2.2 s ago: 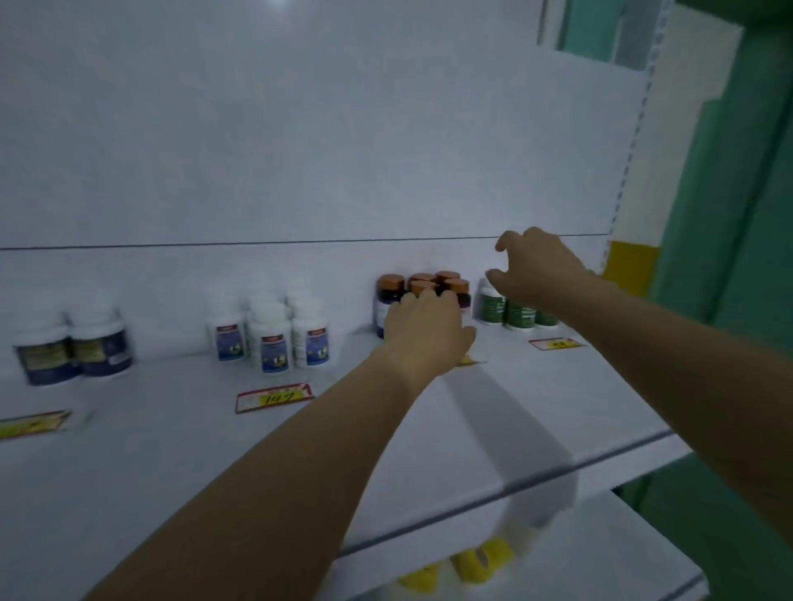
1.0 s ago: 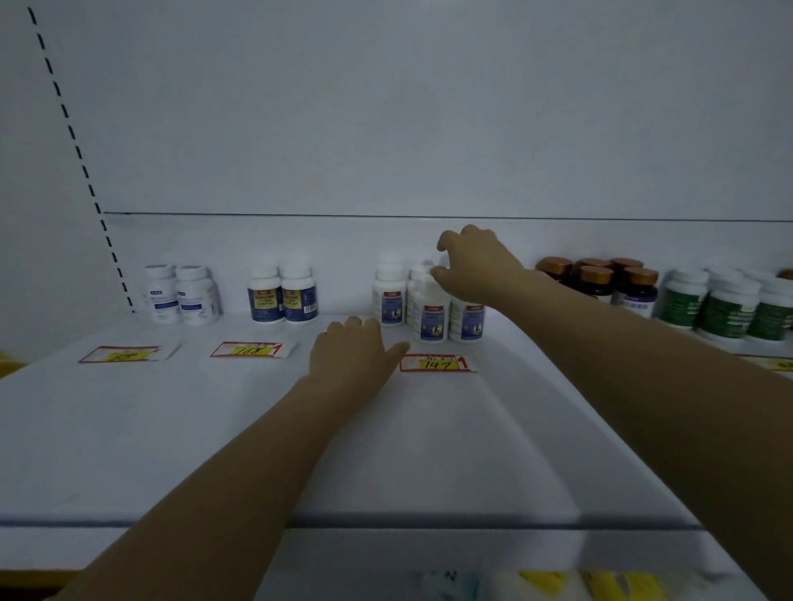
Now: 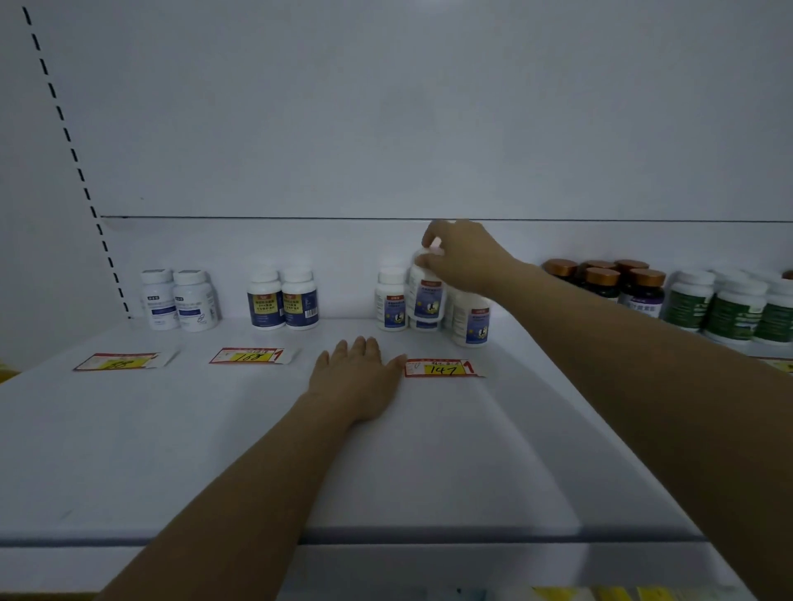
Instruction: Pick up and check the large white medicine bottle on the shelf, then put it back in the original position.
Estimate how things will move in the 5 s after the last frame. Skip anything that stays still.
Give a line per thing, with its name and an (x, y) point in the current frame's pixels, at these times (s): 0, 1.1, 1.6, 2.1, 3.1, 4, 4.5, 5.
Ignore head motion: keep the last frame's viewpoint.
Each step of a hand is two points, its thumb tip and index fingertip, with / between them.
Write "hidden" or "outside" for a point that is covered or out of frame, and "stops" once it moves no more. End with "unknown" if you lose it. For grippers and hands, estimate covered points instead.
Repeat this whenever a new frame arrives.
left hand: (401, 354)/(369, 338) (449, 317)/(435, 295) (448, 309)/(414, 281) (449, 304)/(424, 282) (449, 318)/(428, 293) (444, 321)/(432, 296) (443, 312)/(428, 290) (442, 310)/(426, 287)
right hand: (414, 254)/(424, 243) (428, 246)/(422, 246) (429, 237)/(417, 229) (435, 237)/(429, 221) (429, 238)/(418, 231) (435, 244)/(425, 240) (432, 252)/(422, 229) (437, 249)/(426, 235)

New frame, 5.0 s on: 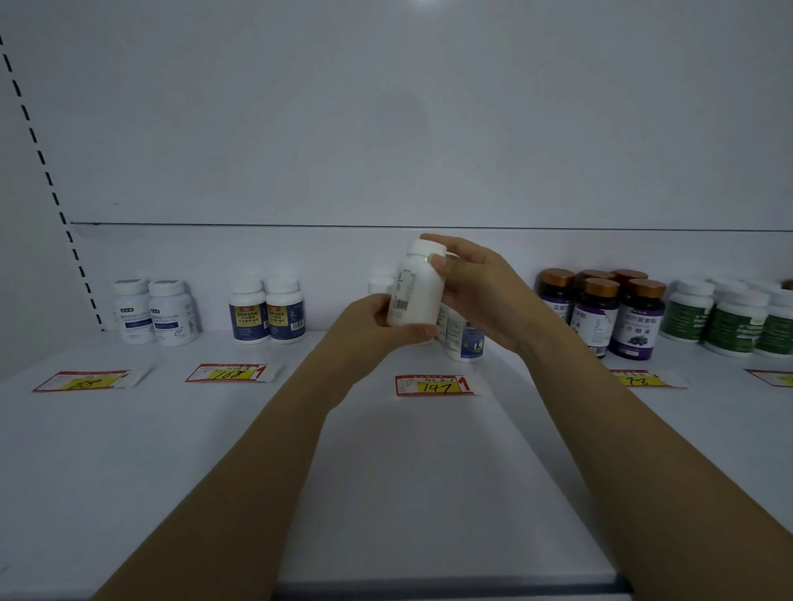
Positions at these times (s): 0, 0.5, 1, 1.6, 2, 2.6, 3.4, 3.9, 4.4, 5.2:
white medicine bottle with blue and red label: (418, 285) (416, 291) (375, 262) (430, 312) (421, 284) (408, 300) (416, 329) (420, 347) stops
white medicine bottle with blue and red label: (465, 332) (465, 332) (465, 332) (465, 332) (465, 332) (465, 332) (465, 332) (465, 332) (465, 327) (428, 297)
left hand: (436, 325)/(419, 299) (430, 332)/(414, 297) (394, 290)/(366, 244) (429, 297)/(428, 327) (425, 303)/(434, 308) (428, 335)/(406, 305) (384, 370)/(357, 345) (383, 370)/(357, 346) (385, 370)/(358, 344) (448, 330)/(440, 308)
right hand: (429, 259)/(418, 244) (422, 267)/(416, 242) (383, 279)/(390, 221) (416, 260)/(422, 290) (430, 245)/(411, 261) (406, 268)/(404, 248) (413, 304)/(424, 286) (420, 290)/(434, 270) (461, 299)/(471, 286) (415, 247)/(430, 255)

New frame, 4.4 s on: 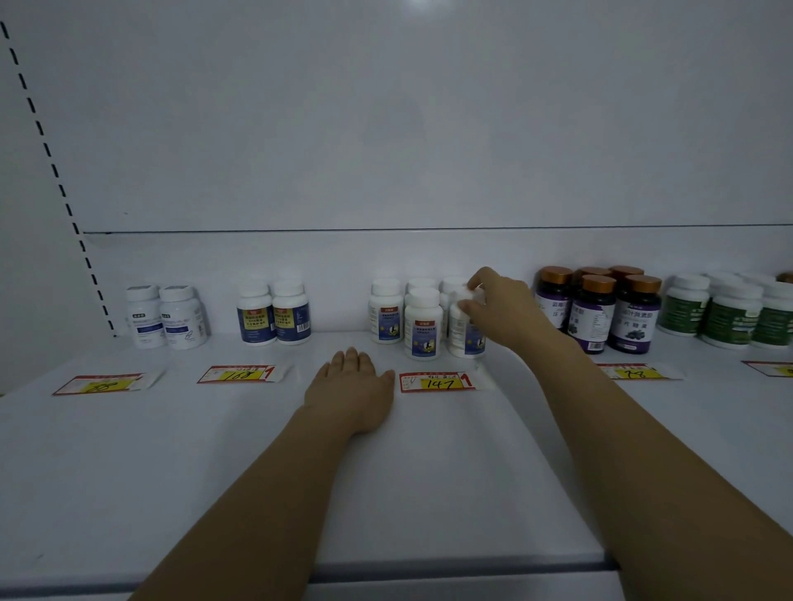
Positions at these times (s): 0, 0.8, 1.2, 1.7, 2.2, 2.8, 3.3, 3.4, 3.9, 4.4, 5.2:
white medicine bottle with blue and red label: (466, 325) (429, 294) (427, 298) (418, 279) (425, 277) (433, 274) (429, 273) (423, 276) (420, 282) (414, 278) (418, 275)
left hand: (389, 368)/(363, 344) (449, 328)/(441, 307) (449, 334)/(443, 310) (440, 324)/(415, 289) (436, 322)/(400, 288) (434, 316)/(419, 298) (438, 320)/(427, 301) (437, 321)/(426, 301) (433, 323)/(423, 300) (434, 325)/(418, 293) (435, 318)/(409, 294)
right hand: (462, 298)/(472, 285) (416, 249)/(430, 256) (419, 250)/(436, 261) (421, 236)/(438, 242) (428, 240)/(434, 236) (432, 245)/(435, 227) (440, 242)/(429, 233) (434, 243)/(419, 241) (426, 246)/(412, 246) (423, 247)/(415, 236) (425, 238)/(409, 240)

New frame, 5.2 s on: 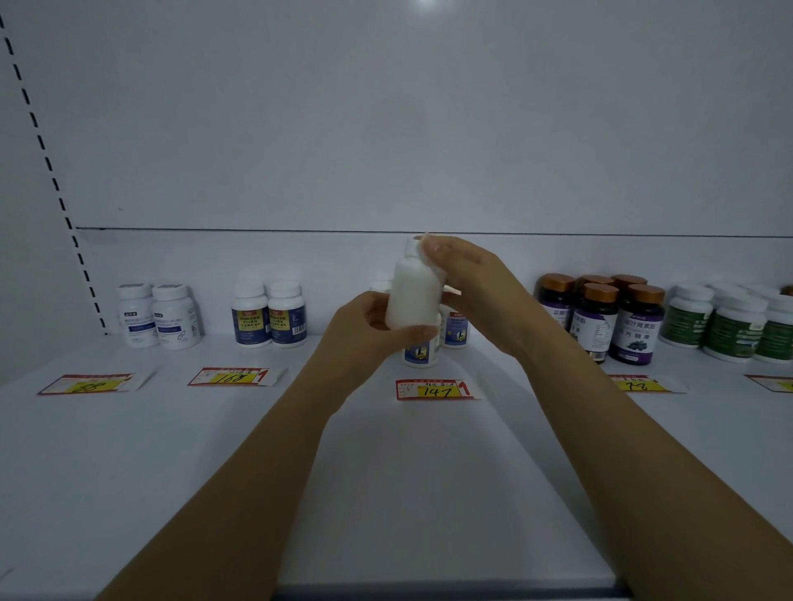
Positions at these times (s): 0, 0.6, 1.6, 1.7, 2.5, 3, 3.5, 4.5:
white medicine bottle with blue and red label: (416, 286) (414, 292) (434, 313) (433, 327) (425, 307) (456, 291) (455, 331) (450, 334)
white medicine bottle with blue and red label: (380, 286) (380, 286) (380, 286) (380, 286) (380, 286) (380, 286) (380, 286) (357, 310)
left hand: (434, 325)/(408, 299) (434, 331)/(403, 301) (431, 318)/(434, 326) (427, 317)/(437, 343) (439, 341)/(415, 311) (378, 363)/(353, 335) (382, 373)/(358, 347) (384, 372)/(357, 346)
right hand: (425, 243)/(409, 244) (415, 261)/(408, 257) (424, 264)/(425, 288) (418, 279)/(420, 308) (422, 273)/(427, 264) (467, 255)/(476, 240) (454, 305)/(460, 287) (368, 291)/(374, 291)

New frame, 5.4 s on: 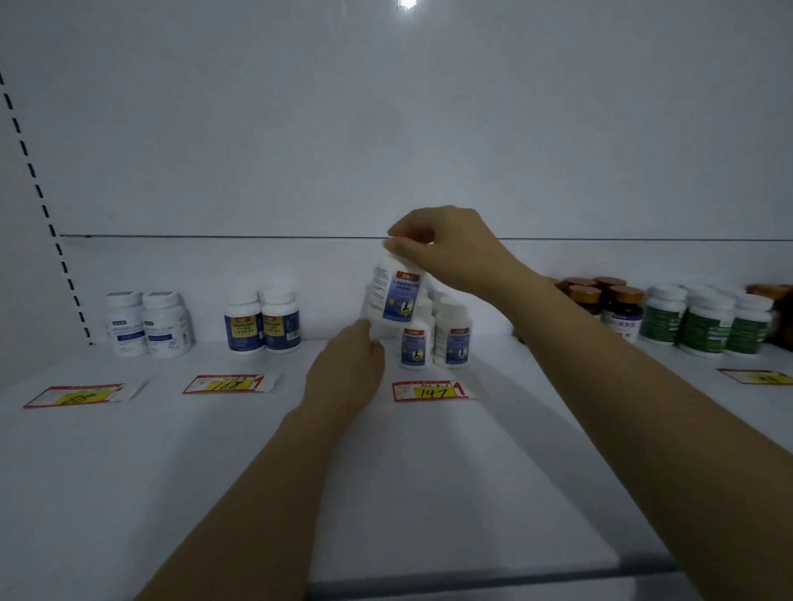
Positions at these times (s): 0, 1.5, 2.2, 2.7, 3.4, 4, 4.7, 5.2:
white medicine bottle with blue and red label: (398, 285) (423, 315) (432, 294) (435, 293) (434, 294) (422, 289) (426, 293) (404, 279)
left hand: (375, 335)/(374, 330) (431, 364)/(432, 339) (435, 340)/(426, 313) (435, 333)/(413, 306) (432, 332)/(420, 310) (431, 333)/(417, 311) (426, 340)/(410, 306) (407, 322)/(393, 271)
right hand: (387, 239)/(388, 238) (403, 263)/(405, 269) (430, 252)/(423, 257) (430, 250)/(427, 249) (434, 257)/(420, 237) (428, 251)/(414, 248) (430, 262)/(414, 252) (397, 290)/(391, 237)

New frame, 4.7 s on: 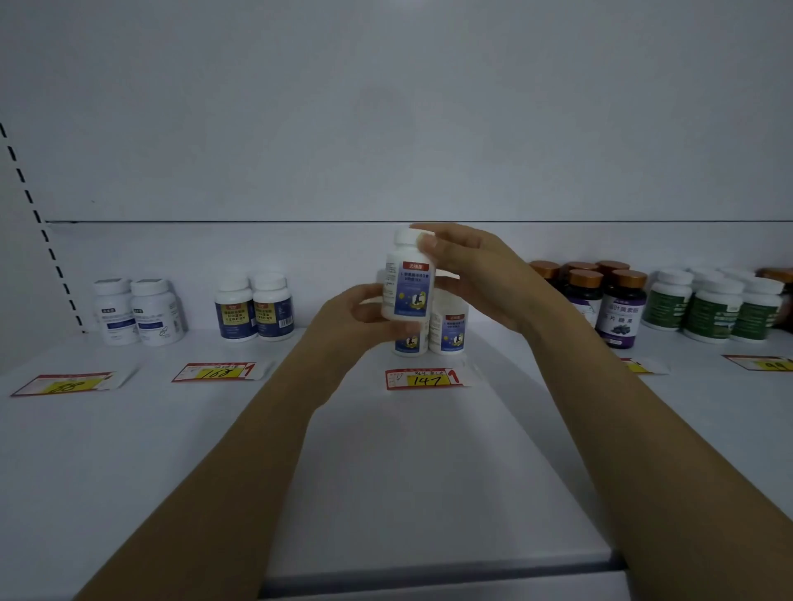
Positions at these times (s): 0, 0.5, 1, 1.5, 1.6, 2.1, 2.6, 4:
white medicine bottle with blue and red label: (409, 275) (382, 259) (419, 307) (408, 288) (407, 296) (370, 265) (366, 294) (370, 300)
white medicine bottle with blue and red label: hidden hidden hidden hidden hidden (407, 278) hidden (403, 218)
left hand: (417, 326)/(402, 291) (397, 307)/(382, 255) (415, 285)/(437, 323) (424, 343)/(416, 306) (421, 348)/(414, 310) (384, 351)/(358, 319) (370, 357)/(344, 337) (387, 317)/(364, 303)
right hand: (421, 245)/(405, 235) (384, 274)/(378, 218) (411, 264)/(413, 289) (409, 253)/(401, 238) (406, 262)/(399, 246) (362, 230)/(371, 229) (362, 270)/(377, 266) (398, 172)/(408, 168)

